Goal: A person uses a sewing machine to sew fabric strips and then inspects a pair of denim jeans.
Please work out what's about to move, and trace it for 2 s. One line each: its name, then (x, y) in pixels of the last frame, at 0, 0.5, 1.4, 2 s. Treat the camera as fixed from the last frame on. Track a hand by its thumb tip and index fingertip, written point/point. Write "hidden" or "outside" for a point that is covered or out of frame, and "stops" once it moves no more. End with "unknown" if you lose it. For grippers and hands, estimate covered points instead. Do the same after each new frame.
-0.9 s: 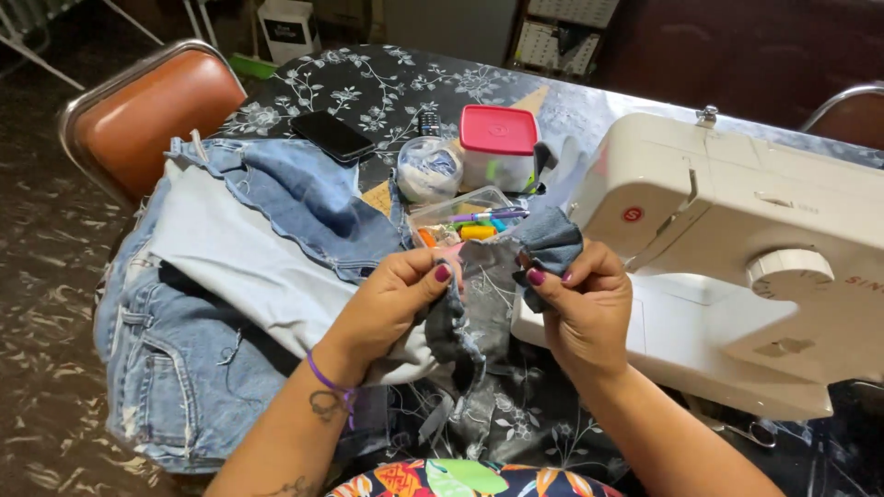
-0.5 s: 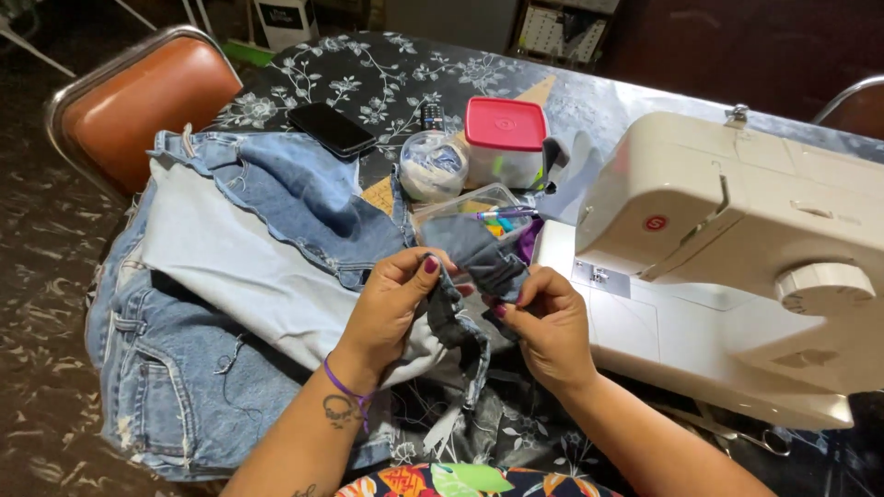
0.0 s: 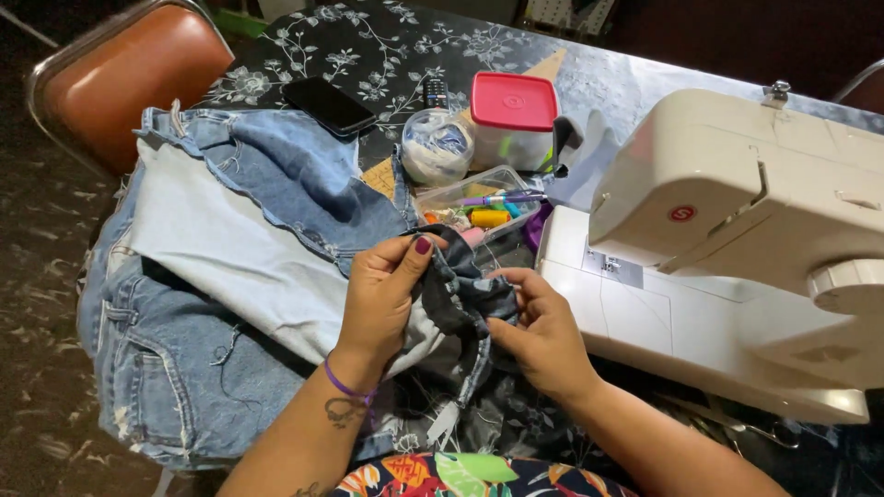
dark gathered denim fabric strip: (463, 287) (478, 289) (483, 291) (487, 301)
left hand: (430, 237)/(446, 241) (469, 258)/(477, 257) (469, 274)/(473, 264) (472, 281)/(479, 268)
right hand: (485, 325)/(486, 275) (466, 308)/(468, 281) (486, 288)/(507, 260) (478, 284)/(494, 279)

